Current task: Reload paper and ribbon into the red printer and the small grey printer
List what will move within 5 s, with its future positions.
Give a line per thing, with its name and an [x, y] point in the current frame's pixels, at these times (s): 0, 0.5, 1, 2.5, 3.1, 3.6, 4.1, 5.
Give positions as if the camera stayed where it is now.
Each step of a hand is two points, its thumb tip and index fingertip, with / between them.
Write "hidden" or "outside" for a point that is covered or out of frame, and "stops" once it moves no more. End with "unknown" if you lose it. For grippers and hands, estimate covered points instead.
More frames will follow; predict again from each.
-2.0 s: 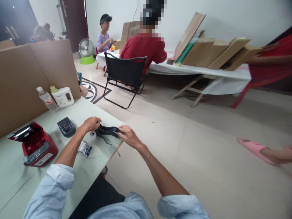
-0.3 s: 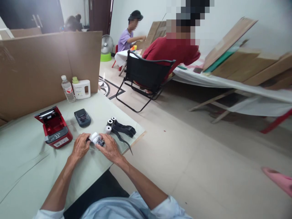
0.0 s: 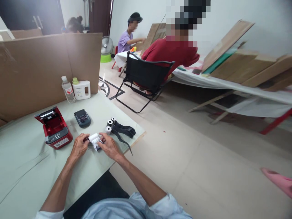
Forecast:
red printer: [56, 129] [56, 129] [56, 129] [56, 129] [56, 132] [51, 138] [52, 138] [54, 140]
white paper roll with printed end: [95, 140] [95, 139] [95, 140] [92, 143] [85, 148] stops
left hand: [88, 141]/[91, 136] [89, 140]/[91, 136] [92, 142]/[91, 138] [89, 142]/[92, 139] [50, 134]/[48, 131] [44, 141]/[44, 136] [43, 144]/[36, 140] [43, 148]/[42, 141]
right hand: [98, 142]/[97, 135] [96, 136]/[95, 134] [95, 136]/[93, 136] [98, 144]/[96, 142] [63, 147]/[61, 129] [60, 151]/[57, 136] unknown

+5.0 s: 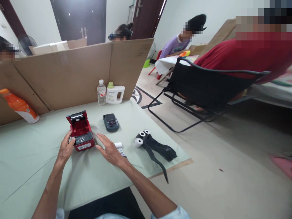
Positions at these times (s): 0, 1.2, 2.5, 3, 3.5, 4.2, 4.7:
red printer: [82, 132] [84, 124] [80, 127] stops
white paper roll with printed end: [119, 147] [129, 144] [120, 164] stops
white roll with black ribbon strip: [138, 142] [138, 142] [138, 142] [136, 138] [87, 131] [86, 143] [90, 147]
left hand: [74, 136]/[74, 130] [96, 136]/[95, 129] [116, 136]/[118, 131] [138, 142]/[142, 139] [84, 133]/[87, 130] [82, 147]/[89, 141] [85, 155]/[98, 142]
right hand: [97, 145]/[95, 134] [117, 144]/[116, 140] [154, 145]/[152, 139] [161, 159]/[157, 159] [113, 150]/[105, 145] [90, 146]/[88, 138] [95, 145]/[90, 150]

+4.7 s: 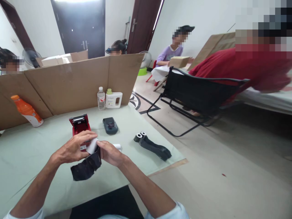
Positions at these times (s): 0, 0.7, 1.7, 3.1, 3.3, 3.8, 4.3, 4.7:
white roll with black ribbon strip: [92, 146] [89, 141] [89, 138] [88, 142] [88, 142] [89, 146] [80, 130] [76, 126]
left hand: [88, 152]/[99, 139] [88, 147]/[96, 132] [86, 141]/[97, 127] [83, 144]/[91, 142] [86, 145]/[95, 138] [86, 152]/[93, 143] [79, 132]/[85, 128] [72, 125]/[74, 121]
right hand: [96, 141]/[92, 147] [91, 139]/[87, 142] [91, 136]/[89, 139] [87, 140]/[85, 142] [88, 140]/[87, 143] [84, 150]/[85, 149] [76, 132]/[77, 134] [85, 129]/[83, 120]

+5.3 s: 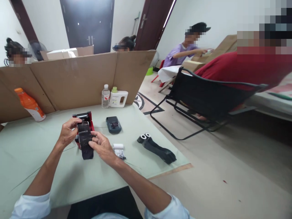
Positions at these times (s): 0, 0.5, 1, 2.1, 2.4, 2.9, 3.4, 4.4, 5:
white roll with black ribbon strip: [83, 128] [84, 133] [85, 136] [84, 136] [84, 137] [85, 136] [85, 137] [85, 143] [87, 143]
left hand: [80, 127]/[82, 124] [80, 132]/[82, 128] [74, 130]/[77, 124] [78, 132]/[80, 130] [75, 123]/[71, 115] [83, 132]/[86, 133] [74, 120]/[70, 112] [80, 144]/[79, 133] [80, 145]/[78, 133]
right hand: [87, 141]/[88, 134] [86, 147]/[85, 145] [86, 147]/[85, 144] [84, 147]/[82, 145] [88, 146]/[84, 145] [87, 149]/[83, 148] [86, 151]/[83, 149] [87, 152]/[84, 149] [94, 145]/[90, 130]

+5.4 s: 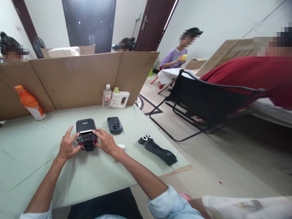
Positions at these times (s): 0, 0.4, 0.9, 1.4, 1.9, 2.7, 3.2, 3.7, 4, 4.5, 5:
red printer: [87, 133] [86, 133] [80, 133] [58, 138] stops
small grey printer: [115, 125] [115, 125] [115, 125] [115, 125] [115, 125] [96, 130] stops
white roll with black ribbon strip: [89, 143] [88, 143] [81, 144] [61, 148] stops
left hand: [80, 144]/[79, 134] [82, 145]/[77, 129] [76, 147]/[70, 131] [56, 150]/[48, 136] [103, 133]/[102, 124] [95, 139]/[92, 131] [92, 135]/[91, 129] [94, 136]/[91, 128] [91, 133]/[91, 128] [93, 128]/[94, 128] [96, 134]/[95, 124]
right hand: [95, 144]/[91, 131] [93, 145]/[95, 126] [88, 143]/[87, 130] unknown

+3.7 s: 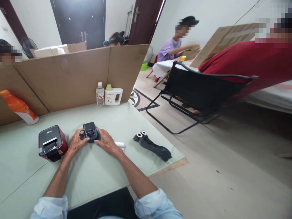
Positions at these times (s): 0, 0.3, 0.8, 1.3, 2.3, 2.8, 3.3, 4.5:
left hand: [88, 138]/[85, 130] [85, 135]/[85, 130] [87, 130]/[88, 129] [89, 135]/[88, 126] [89, 140]/[84, 127] [84, 134]/[85, 130] [84, 131]/[84, 126] [84, 133]/[84, 124]

